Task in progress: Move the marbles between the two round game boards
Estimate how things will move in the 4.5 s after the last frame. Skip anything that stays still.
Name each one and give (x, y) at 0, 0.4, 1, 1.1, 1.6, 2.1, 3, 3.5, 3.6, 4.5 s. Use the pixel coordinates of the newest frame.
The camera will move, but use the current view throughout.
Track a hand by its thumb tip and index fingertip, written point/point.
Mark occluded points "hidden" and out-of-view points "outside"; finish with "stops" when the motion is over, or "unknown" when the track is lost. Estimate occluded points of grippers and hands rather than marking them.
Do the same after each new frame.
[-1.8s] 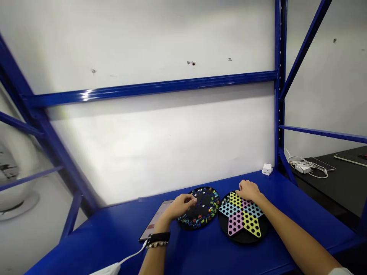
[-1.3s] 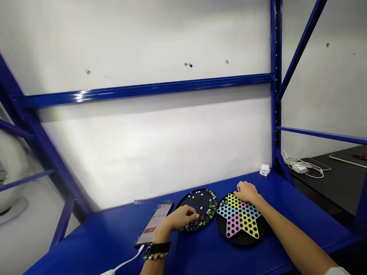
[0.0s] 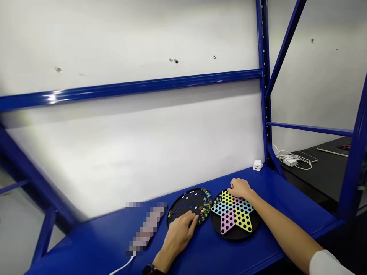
left hand: (198, 216)/(195, 228) (200, 207)/(196, 223) (226, 211)/(221, 221) (225, 210)/(220, 220) (182, 200)/(185, 192) (194, 195)/(196, 190) (223, 228)/(217, 222) (190, 207)/(189, 209) (191, 210)/(189, 212) (201, 199)/(197, 204)

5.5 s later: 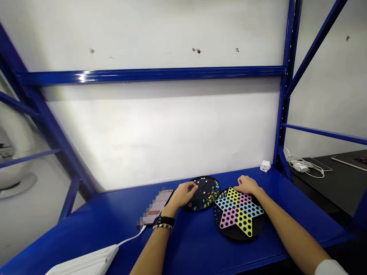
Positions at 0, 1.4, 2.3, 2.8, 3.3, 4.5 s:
left hand: (198, 185)/(197, 190) (186, 185)/(185, 190) (198, 189)/(199, 190) (196, 183)/(198, 184) (173, 178)/(177, 175) (203, 192)/(207, 191)

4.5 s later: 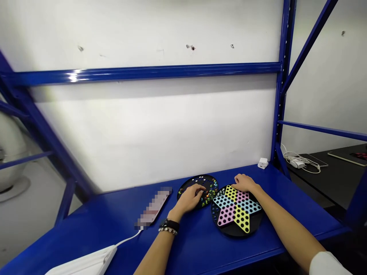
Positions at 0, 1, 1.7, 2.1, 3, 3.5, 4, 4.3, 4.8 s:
left hand: (201, 190)/(205, 189) (217, 188)/(217, 187) (215, 186)/(216, 189) (219, 212)/(217, 210) (208, 188)/(211, 191) (206, 188)/(207, 195) (205, 195)/(200, 201) (206, 198)/(200, 205) (203, 210)/(202, 205)

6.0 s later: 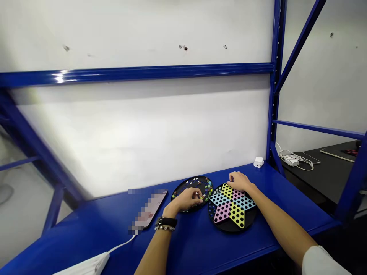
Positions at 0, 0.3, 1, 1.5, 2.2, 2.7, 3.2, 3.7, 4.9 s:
left hand: (203, 201)/(201, 200) (207, 181)/(206, 181) (207, 190)/(211, 186) (207, 192)/(210, 193) (202, 180)/(207, 174) (208, 182)/(209, 182) (207, 175)/(207, 171) (176, 194)/(174, 197) (206, 187)/(207, 185)
right hand: (229, 182)/(232, 182) (218, 171)/(221, 179) (227, 169)/(225, 175) (224, 170)/(223, 177) (220, 173)/(224, 180) (223, 170)/(222, 179) (219, 173)/(222, 180) (221, 173)/(223, 180) (226, 180)/(229, 184)

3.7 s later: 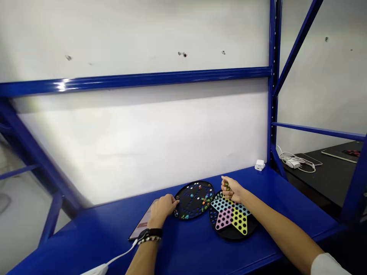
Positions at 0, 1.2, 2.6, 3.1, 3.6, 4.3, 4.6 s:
left hand: (177, 200)/(175, 204) (207, 192)/(208, 189) (206, 199)/(211, 194) (206, 201)/(207, 198) (200, 188)/(203, 182) (203, 195)/(202, 203) (204, 199)/(203, 204)
right hand: (222, 177)/(224, 184) (227, 184)/(231, 188) (231, 185)/(234, 187) (231, 185)/(234, 187) stops

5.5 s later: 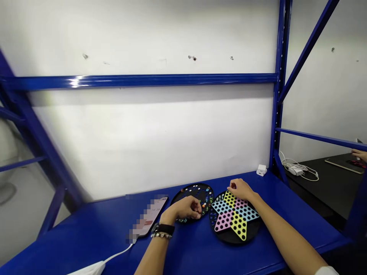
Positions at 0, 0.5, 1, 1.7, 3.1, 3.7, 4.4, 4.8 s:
handful of red marbles: hidden hidden (230, 189) (228, 190) (226, 191) (222, 201) (225, 195) (223, 198)
left hand: (199, 219)/(201, 215) (206, 194)/(206, 195) (193, 184)/(195, 177) (178, 193)/(180, 193) (165, 222)/(172, 216) (200, 204)/(201, 197) (176, 231)/(181, 226) (198, 200)/(195, 201)
right hand: (229, 188)/(232, 191) (221, 180)/(225, 191) (227, 177)/(227, 184) (225, 178)/(225, 185) (223, 178)/(223, 187) (215, 184)/(215, 198) (219, 183)/(224, 192) (215, 185)/(217, 198)

